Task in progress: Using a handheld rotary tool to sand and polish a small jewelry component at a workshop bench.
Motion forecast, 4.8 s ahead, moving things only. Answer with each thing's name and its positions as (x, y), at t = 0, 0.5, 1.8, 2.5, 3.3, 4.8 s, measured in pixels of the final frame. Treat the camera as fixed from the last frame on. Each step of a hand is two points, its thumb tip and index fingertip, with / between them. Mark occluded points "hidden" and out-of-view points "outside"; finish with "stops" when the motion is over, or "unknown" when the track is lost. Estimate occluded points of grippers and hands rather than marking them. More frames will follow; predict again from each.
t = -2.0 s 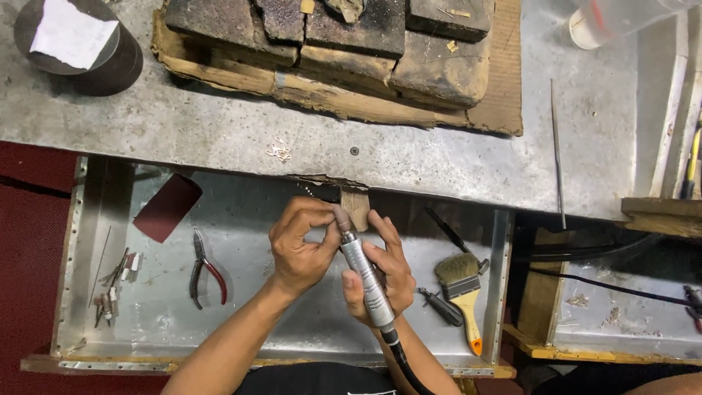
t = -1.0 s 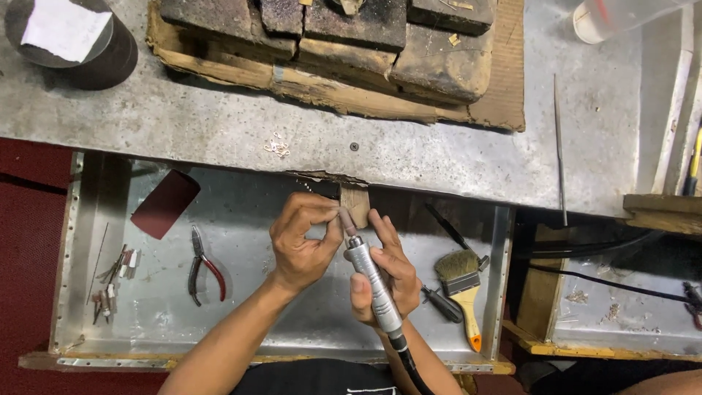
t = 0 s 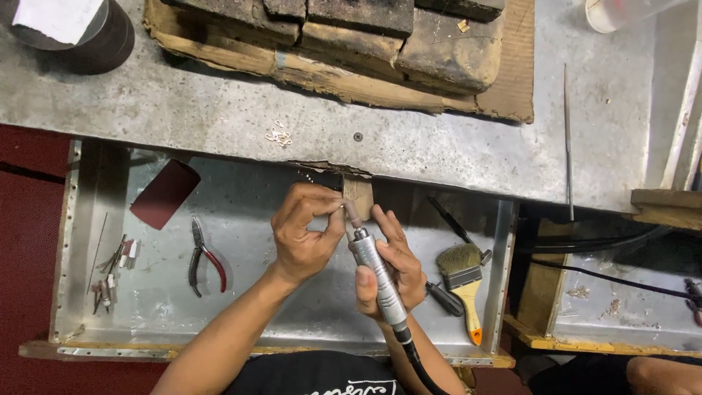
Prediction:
silver rotary tool handpiece: (377, 276) (379, 275) (378, 279) (401, 277) (418, 266) (375, 273)
small metal jewelry piece: (342, 205) (344, 206) (342, 205) (343, 206) (372, 244) (344, 205)
left hand: (339, 203)/(338, 208) (339, 204)/(339, 207) (341, 209)/(336, 210) (341, 208)/(339, 210) (364, 246)/(361, 240) (338, 200)/(339, 204)
right hand: (361, 268)/(374, 247) (361, 266)/(376, 244) (361, 270)/(376, 249) (380, 269)/(398, 246) (380, 256)/(402, 236) (353, 262)/(373, 239)

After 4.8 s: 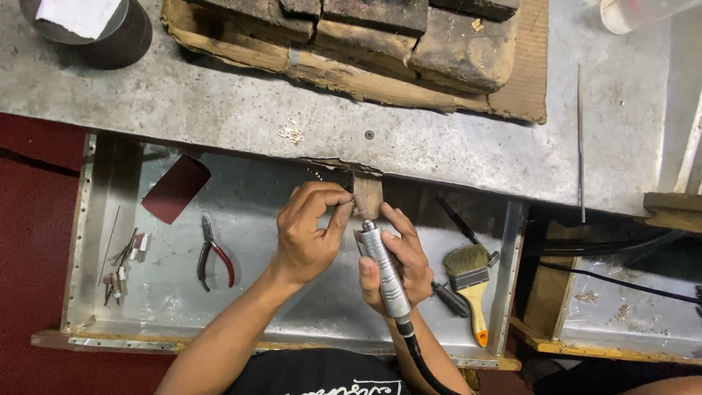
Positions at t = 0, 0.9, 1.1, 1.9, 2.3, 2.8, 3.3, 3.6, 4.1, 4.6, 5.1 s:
silver rotary tool handpiece: (383, 270) (382, 264) (388, 265) (392, 267) (400, 268) (387, 263) (394, 264) (396, 271) (386, 269) (383, 271) (388, 267)
left hand: (348, 197)/(348, 201) (351, 199)/(353, 200) (322, 231)/(335, 245) (324, 244)/(331, 247) (351, 201)/(354, 202) (352, 199)/(352, 200) (343, 210)/(346, 210) (344, 198)/(346, 198) stops
right hand: (361, 259)/(382, 236) (360, 253)/(382, 230) (369, 254)/(387, 230) (372, 256)/(393, 230) (383, 259)/(399, 235) (369, 252)/(385, 232) (378, 254)/(396, 232) (378, 261)/(394, 237) (367, 257)/(384, 236) (360, 259)/(380, 239) (367, 255)/(387, 236)

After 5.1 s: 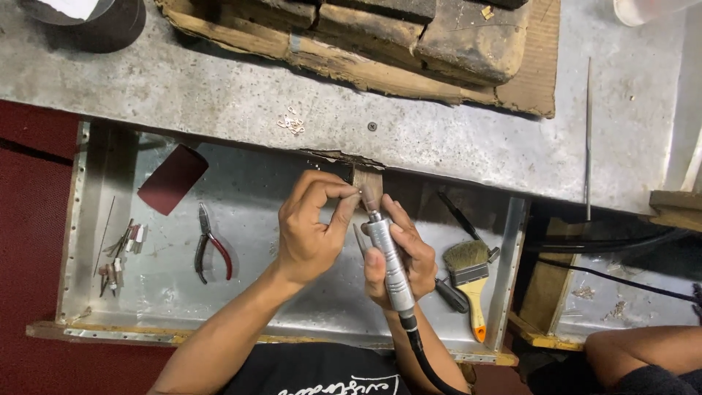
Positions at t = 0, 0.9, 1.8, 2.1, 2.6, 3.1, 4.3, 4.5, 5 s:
silver rotary tool handpiece: (389, 261) (396, 259) (418, 259) (407, 257) (382, 264) (378, 260) (373, 257) (379, 255) (377, 263)
small metal jewelry piece: (360, 192) (358, 193) (375, 236) (366, 234) (348, 196) (349, 193) (350, 195) (354, 196) (347, 195)
left hand: (350, 191)/(353, 192) (347, 189)/(354, 196) (368, 236)/(373, 234) (361, 235)/(359, 238) (349, 193)/(344, 202) stops
right hand: (368, 249)/(389, 230) (372, 247)/(395, 225) (383, 237)/(405, 228) (373, 236)/(393, 227) (359, 260)/(381, 233) (355, 253)/(377, 226) (348, 245)/(373, 224) (351, 243)/(378, 220) (353, 252)/(377, 228)

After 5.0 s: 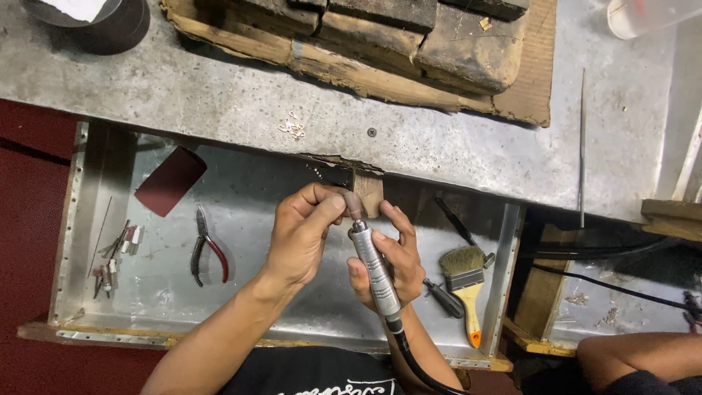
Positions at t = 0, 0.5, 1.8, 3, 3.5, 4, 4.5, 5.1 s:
silver rotary tool handpiece: (374, 269) (375, 268) (402, 264) (373, 264) (375, 264) (379, 264) (373, 260) (379, 274)
small metal jewelry piece: (346, 201) (348, 201) (365, 235) (344, 201) stops
left hand: (348, 198)/(346, 205) (349, 198)/(346, 206) (361, 234)/(361, 237) (346, 201)/(341, 206) (348, 198)/(344, 204) (345, 199)/(342, 206) (344, 201)/(342, 206) (352, 199)/(348, 205)
right hand: (350, 258)/(374, 234) (349, 257)/(374, 236) (368, 237)/(391, 234) (345, 257)/(368, 230) (350, 254)/(373, 230) (353, 253)/(377, 228) (347, 250)/(372, 227) (357, 264)/(378, 242)

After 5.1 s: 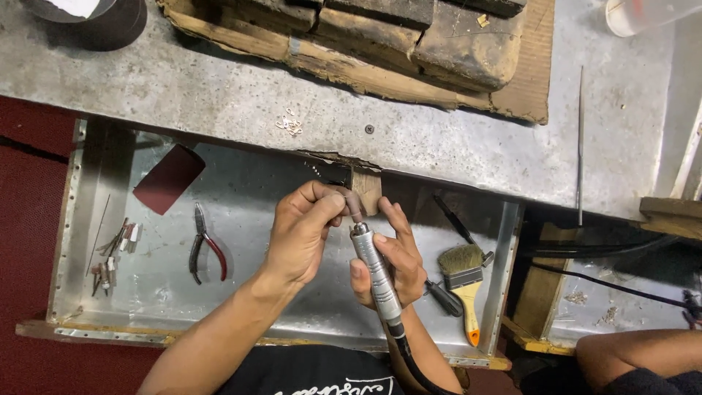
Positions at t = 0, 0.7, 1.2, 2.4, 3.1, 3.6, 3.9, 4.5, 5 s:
silver rotary tool handpiece: (376, 272) (376, 264) (380, 261) (405, 263) (423, 258) (384, 270) (375, 263) (381, 263) (392, 262)
small metal jewelry piece: (346, 199) (347, 198) (347, 198) (364, 239) (375, 251) (343, 199) (339, 201) (341, 199) (347, 206)
left hand: (349, 197)/(345, 202) (345, 197)/(343, 201) (342, 200)/(340, 200) (359, 235)/(358, 234) (373, 255)/(376, 255) (343, 202)/(340, 202) (336, 202)/(334, 208) (338, 201)/(335, 204) (348, 205)/(347, 211)
right hand: (354, 262)/(375, 239) (350, 252)/(374, 231) (353, 250)/(379, 227) (365, 240)/(390, 233) (375, 248)/(415, 227) (361, 266)/(379, 231) (348, 259)/(368, 228) (356, 255)/(380, 226) (362, 253)/(383, 230)

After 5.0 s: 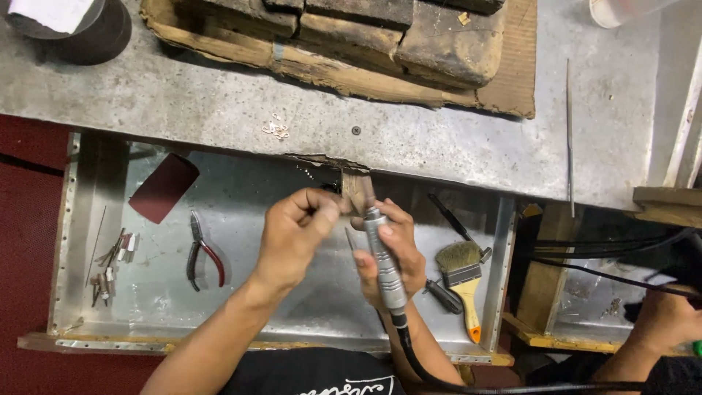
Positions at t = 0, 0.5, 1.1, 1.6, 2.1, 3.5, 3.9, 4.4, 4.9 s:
silver rotary tool handpiece: (384, 259) (409, 254) (379, 265) (371, 261) (372, 260) (370, 265) (396, 252) (405, 257) (374, 265)
small metal jewelry piece: (339, 205) (364, 245) (338, 199) (336, 202) (338, 200) (335, 201) (351, 221) (363, 234) (337, 201)
left hand: (340, 205)/(339, 211) (362, 244)/(366, 244) (333, 202)/(331, 200) (342, 203)/(338, 200) (334, 203)/(331, 200) (343, 205)/(339, 199) (346, 217)/(347, 217) (359, 236)/(357, 240) (339, 200)/(334, 208)
right hand: (355, 252)/(374, 228) (376, 241)/(401, 220) (355, 259)/(374, 230) (348, 252)/(364, 223) (349, 251)/(367, 223) (347, 255)/(366, 227) (366, 238)/(387, 221) (368, 238)/(392, 226) (352, 259)/(370, 228)

